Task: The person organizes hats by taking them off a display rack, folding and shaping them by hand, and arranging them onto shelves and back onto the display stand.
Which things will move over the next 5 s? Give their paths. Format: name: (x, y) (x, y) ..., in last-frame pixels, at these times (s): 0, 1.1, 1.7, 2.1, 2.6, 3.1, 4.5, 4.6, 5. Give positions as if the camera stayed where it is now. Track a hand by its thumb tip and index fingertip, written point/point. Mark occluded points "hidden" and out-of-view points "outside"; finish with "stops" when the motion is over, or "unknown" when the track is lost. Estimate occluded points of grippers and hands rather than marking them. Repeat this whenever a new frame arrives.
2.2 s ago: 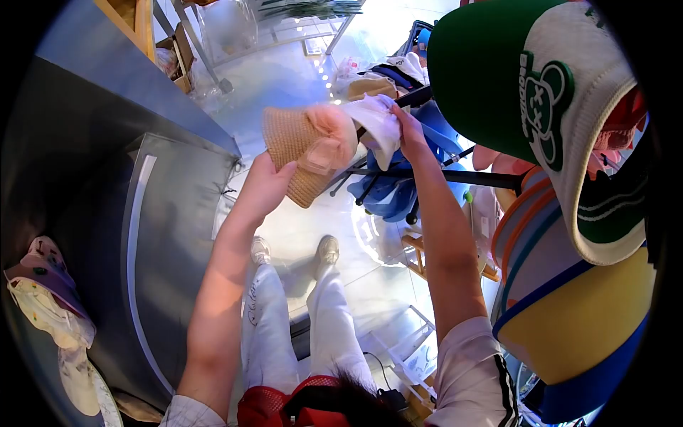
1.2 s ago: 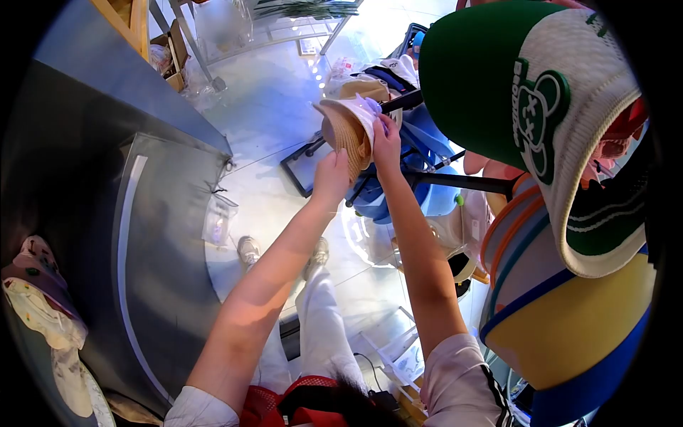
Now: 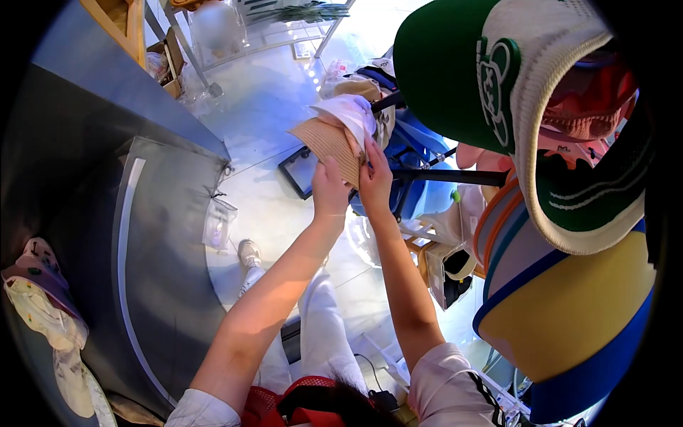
beige ribbed cap: hidden hidden hidden outside outside outside outside outside (213, 425)
left hand: (330, 157)/(341, 154) (336, 154)/(333, 150) (313, 187)/(305, 184) (209, 337)/(208, 330) outside outside outside outside outside
right hand: (368, 169)/(368, 146) (362, 164)/(360, 166) (358, 193)/(372, 178) (300, 270)/(307, 241) (302, 329)/(289, 305) outside/(165, 424) outside outside outside/(211, 423)

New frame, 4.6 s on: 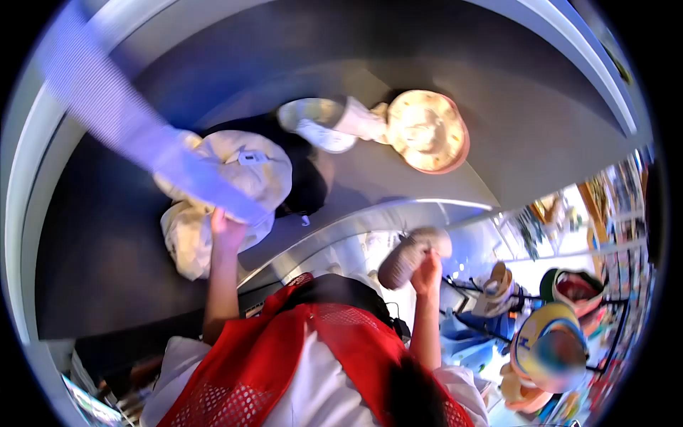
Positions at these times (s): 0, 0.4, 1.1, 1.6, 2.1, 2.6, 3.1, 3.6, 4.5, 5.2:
beige ribbed cap: (412, 257) (398, 262) (433, 281) (370, 125) (381, 130) (381, 130) hidden hidden hidden hidden
cream cap: (245, 171) (336, 258) (398, 316) (355, 138) (346, 109) (346, 109) hidden hidden hidden hidden
black hat display rack: (539, 331) (539, 331) (539, 331) (539, 331) (539, 331) (551, 335) (548, 322) (557, 296) (551, 271) (547, 258)
left hand: (221, 201)/(234, 194) (331, 238)/(330, 234) (409, 302)/(413, 305) (350, 108)/(349, 102) (392, 136)/(387, 130) (585, 363)/(585, 355) (583, 359)/(584, 351) (597, 310)/(599, 303) (604, 279)/(607, 276) (606, 274)/(608, 271)
right hand: (434, 249)/(423, 238) (423, 272)/(425, 261) (406, 314)/(405, 310) (465, 335)/(480, 320) (524, 392)/(538, 384) (582, 369)/(583, 368) (581, 368)/(582, 361) (590, 338)/(592, 335) (597, 310)/(601, 308) (601, 302)/(602, 300)

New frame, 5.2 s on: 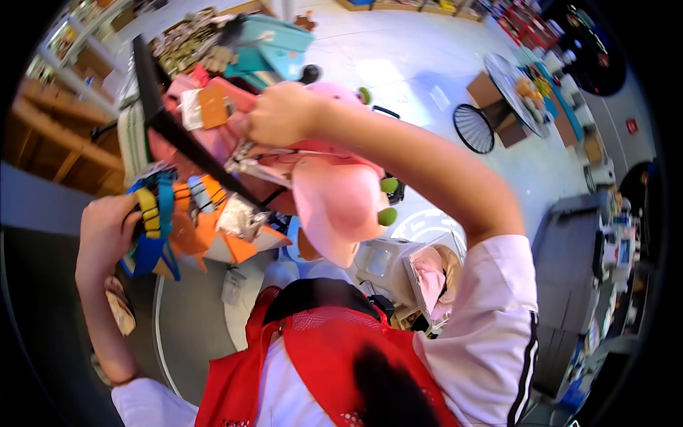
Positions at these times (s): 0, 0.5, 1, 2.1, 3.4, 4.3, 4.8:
black hat display rack: (229, 176) (219, 168) (251, 201) stops
light pink hat with strings: (429, 275) (429, 275) (429, 275) (411, 279) (426, 256) (429, 264) (429, 264)
yellow wide-brim visor: (450, 272) (450, 272) (450, 272) (450, 272) (495, 315) (455, 280) (452, 284)
white bucket hat: hidden hidden hidden (484, 318) hidden (419, 318) (468, 369)
left hand: (136, 212)/(132, 207) (134, 215)/(128, 200) (127, 245)/(141, 204) (445, 290)/(441, 288) (468, 295)/(474, 278) (488, 305)/(486, 310) (485, 297)/(483, 311)
right hand: (255, 141)/(264, 126) (457, 164)/(462, 153) (394, 350)/(401, 347) (461, 318)/(461, 315) (510, 331)/(506, 324) (421, 329)/(417, 327) (461, 380)/(465, 375)

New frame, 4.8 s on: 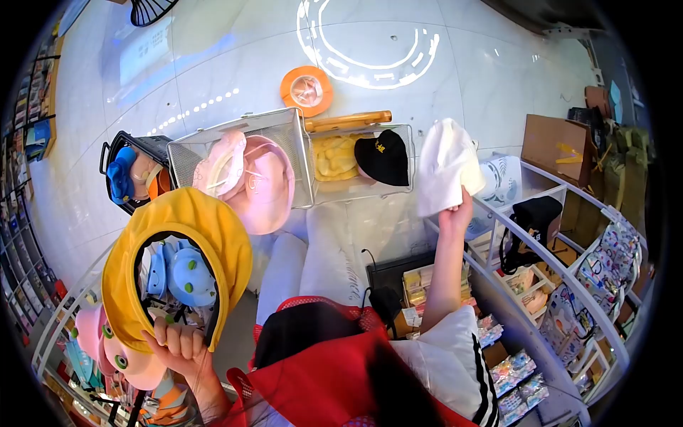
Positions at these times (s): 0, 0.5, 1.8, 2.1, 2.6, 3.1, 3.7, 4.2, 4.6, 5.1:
yellow wide-brim visor: (176, 265) (163, 278) (158, 213) (145, 209) (146, 197) (129, 184) (110, 195) (230, 364) (248, 389) (258, 400)
white bucket hat: (448, 165) (341, 184) hidden hidden hidden hidden hidden hidden hidden hidden
black shopping basket: (137, 171) (137, 171) (140, 184) (148, 194) (166, 193) stops
orange visor with bow: (159, 191) (159, 191) (159, 191) (159, 191) (159, 191) (156, 200) (125, 223) (167, 381) (208, 381) (266, 420)
orange visor with cream band: (160, 181) (160, 181) (160, 181) (160, 181) (184, 207) (170, 208) (157, 238) (182, 349) (252, 385) (277, 387)
left hand: (141, 329)/(162, 340) (132, 338)/(155, 350) (176, 193)/(173, 189) (187, 206)/(183, 204) (180, 199)/(167, 192) (160, 217)/(151, 213) (133, 240)/(131, 245) (186, 392)/(182, 397) (259, 418)/(256, 413) (280, 410)/(275, 404)
right hand: (460, 191)/(457, 178) (387, 198)/(389, 189) (185, 199)/(184, 189) (158, 194)/(163, 179) (152, 190)/(161, 168) (136, 196)/(147, 165) (132, 216)/(134, 179) (187, 354)/(188, 320) (191, 398)/(191, 387) outside/(254, 425)

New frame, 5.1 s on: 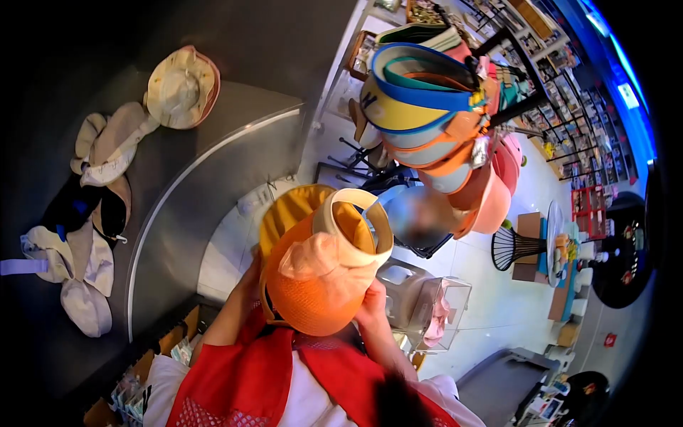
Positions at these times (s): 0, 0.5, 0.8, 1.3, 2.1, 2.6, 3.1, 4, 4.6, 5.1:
yellow wide-brim visor: (293, 219) (247, 258) (241, 257) (288, 283) (284, 279) (259, 236) (210, 153) (347, 249) (409, 29) (424, 21)
orange visor with bow: (323, 267) (336, 230) (352, 163) (378, 100) (384, 106) (367, 125) (349, 206) (353, 310) outside outside
orange visor with cream band: (379, 289) (210, 205) (243, 202) (290, 252) (287, 251) (228, 195) outside (343, 345) (388, 19) outside
left hand: (268, 252)/(281, 249) (209, 259)/(218, 249) (217, 271)/(222, 264) (274, 289)/(274, 287) (274, 290)/(274, 287) (247, 267)/(244, 259) (186, 201)/(182, 174) (231, 213)/(272, 188) outside outside
right hand: (370, 271)/(349, 259) (370, 236)/(360, 233) (377, 156)/(368, 146) (390, 113)/(390, 112) (395, 121)/(396, 125) (387, 132)/(380, 127) (363, 199)/(351, 201) (427, 274)/(470, 284) outside outside

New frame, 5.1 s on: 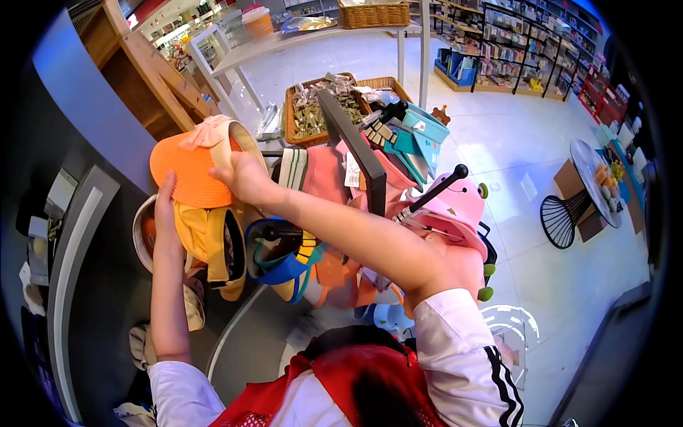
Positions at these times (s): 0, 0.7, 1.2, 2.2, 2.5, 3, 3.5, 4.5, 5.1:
yellow wide-brim visor: (211, 243) (220, 219) (229, 239) (233, 243) (217, 260) (194, 369) (239, 381) (323, 375) (274, 359)
orange visor with bow: (203, 162) (206, 135) (223, 175) (248, 171) (249, 172) (256, 178) stops
orange visor with cream band: (155, 233) (163, 218) (177, 231) (173, 235) (156, 263) (156, 338) (195, 378) (285, 374) (235, 373)
left hand: (169, 172)/(188, 161) (190, 160)/(195, 149) (213, 184)/(217, 174) (234, 193)/(233, 183) (199, 237)/(197, 220) (179, 367)/(180, 362) (181, 363)/(191, 362) (303, 373)/(313, 360) (247, 356)/(255, 359)
right hand: (212, 172)/(226, 171) (226, 157)/(228, 151) (247, 196)/(263, 197) (276, 161)/(270, 132) (278, 170)/(269, 146) (218, 358)/(201, 335) (265, 373)/(259, 363) (345, 374)/(323, 362) (308, 372)/(320, 364)

